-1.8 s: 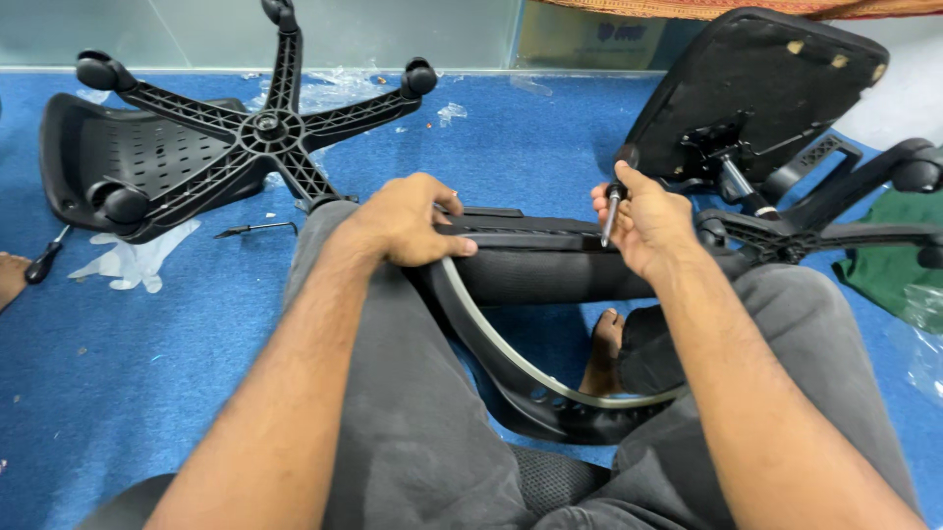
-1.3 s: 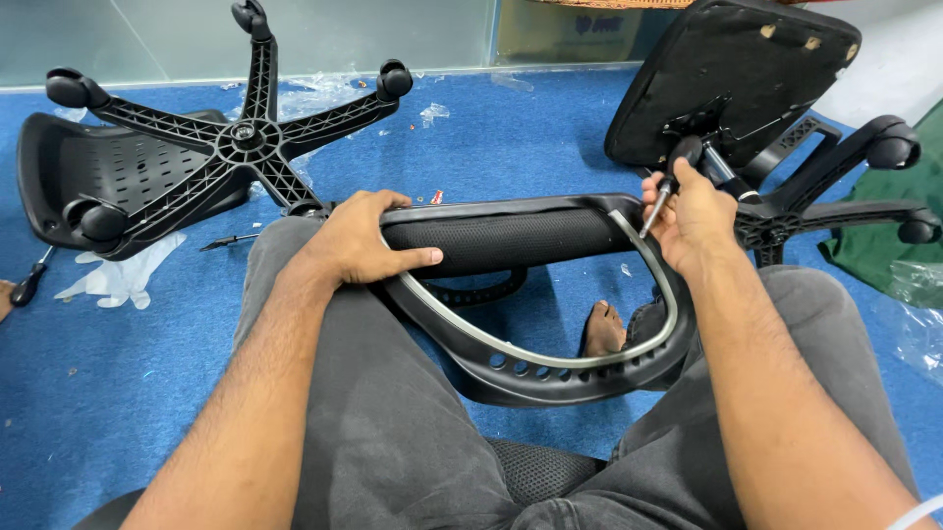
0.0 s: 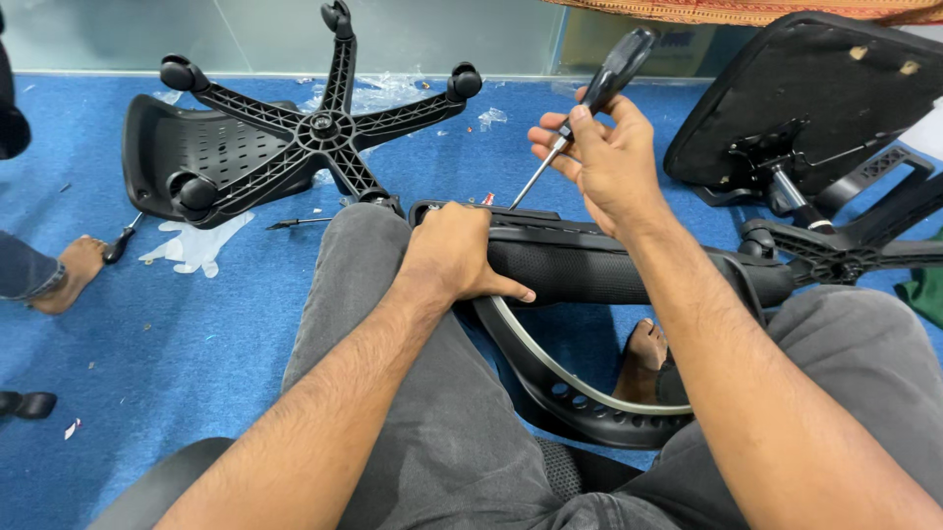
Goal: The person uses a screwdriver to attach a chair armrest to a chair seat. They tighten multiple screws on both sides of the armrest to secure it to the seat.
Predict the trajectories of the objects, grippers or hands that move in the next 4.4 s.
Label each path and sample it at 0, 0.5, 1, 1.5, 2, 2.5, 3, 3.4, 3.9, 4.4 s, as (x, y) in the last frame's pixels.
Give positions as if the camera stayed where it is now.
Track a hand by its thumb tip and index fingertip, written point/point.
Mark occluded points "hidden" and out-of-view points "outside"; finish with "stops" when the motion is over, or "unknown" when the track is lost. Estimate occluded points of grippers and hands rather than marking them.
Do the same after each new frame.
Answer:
black-handled screwdriver: (582, 115) (550, 124) (524, 135) (554, 157) (544, 157) (556, 175) (563, 171) (554, 191) (549, 194) (544, 191)
black chair seat with armrests: (582, 265) (585, 268) (599, 280) (641, 297) stops
left hand: (526, 304)/(478, 236) (532, 308)/(477, 245) (538, 314)/(487, 259) (616, 23)/(592, 91) (578, 43)/(543, 83) (626, 61)/(572, 85) (642, 38)/(602, 89) (586, 61)/(590, 103) (614, 74)/(570, 104) (592, 61)/(581, 92)
right hand: (577, 108)/(574, 97) (543, 119)/(539, 108) (513, 147)/(508, 151) (543, 165)/(547, 171) (548, 174)/(526, 180) (548, 179)/(529, 183) (548, 180)/(538, 201) (535, 210)/(524, 206) (592, 219)/(546, 196) (551, 209)/(514, 220)

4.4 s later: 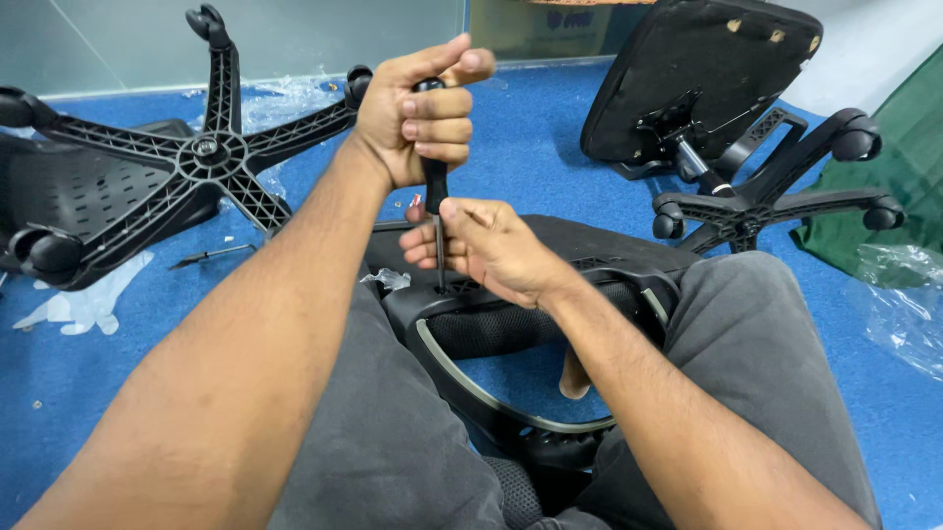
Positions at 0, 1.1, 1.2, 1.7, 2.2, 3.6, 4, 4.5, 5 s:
black-handled screwdriver: (436, 184) (436, 185) (436, 189) (419, 173) (438, 186) (522, 243) (595, 264) (545, 280) hidden
black chair seat with armrests: (523, 302) (523, 302) (523, 302) (523, 302) (523, 302) (532, 280) (540, 273) (511, 200) (504, 200)
left hand: (456, 35)/(448, 72) (466, 59)/(426, 97) (459, 60)/(414, 98) (384, 55)/(405, 93) (471, 59)/(427, 99) (519, 205)/(499, 220) (500, 341)/(505, 238) (454, 235)/(443, 180) (449, 224)/(448, 184)
right hand: (449, 201)/(415, 218) (486, 205)/(459, 197) (475, 208)/(448, 198) (430, 223)/(417, 211) (520, 193)/(507, 178) (520, 266)/(525, 257) (584, 276)/(602, 296) (567, 299)/(556, 281) (540, 317)/(532, 299)

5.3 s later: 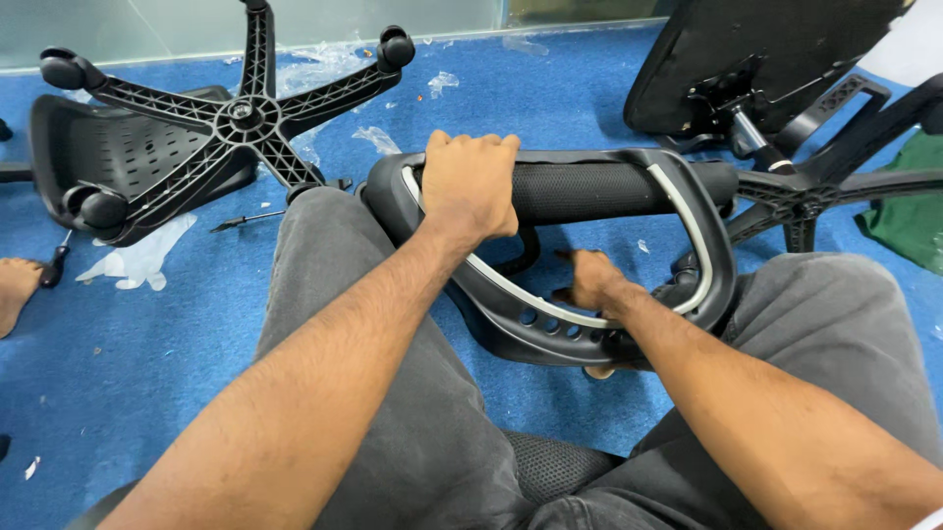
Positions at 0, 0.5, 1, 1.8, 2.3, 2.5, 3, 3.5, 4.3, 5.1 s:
black chair seat with armrests: (553, 191) (553, 193) (556, 219) (541, 207) (529, 179) (528, 188) (468, 179) (493, 208) (487, 233) (507, 259)
left hand: (493, 204)/(502, 167) (544, 209)/(532, 171) (458, 167)/(456, 191) (427, 218)/(427, 226) (417, 194)/(419, 212) (411, 202)/(409, 220) (405, 208)/(405, 211) (454, 262)/(454, 264) (469, 319)/(444, 346) (514, 132)/(511, 135)
right hand: (559, 296)/(557, 263) (610, 170)/(571, 197) (643, 178)/(617, 201) (636, 191)/(629, 200) (644, 168)/(622, 180) (641, 161)/(616, 175) (589, 180)/(571, 189) (602, 236)/(589, 240) (565, 294)/(620, 269) (556, 154)/(547, 152)

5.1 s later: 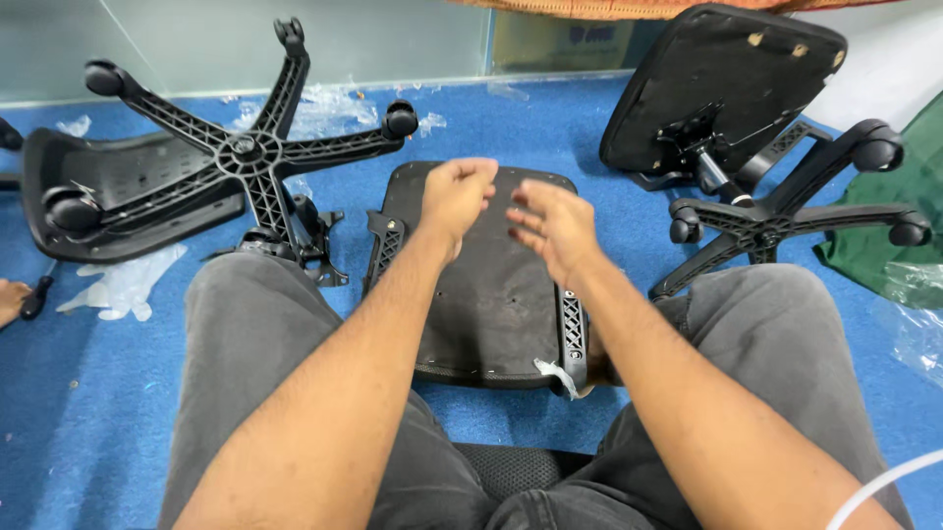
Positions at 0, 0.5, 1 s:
left hand: (493, 170)/(492, 174) (512, 180)/(512, 182) (504, 186)/(504, 188)
right hand: (529, 191)/(523, 189) (591, 176)/(582, 175) (592, 191)/(583, 192)

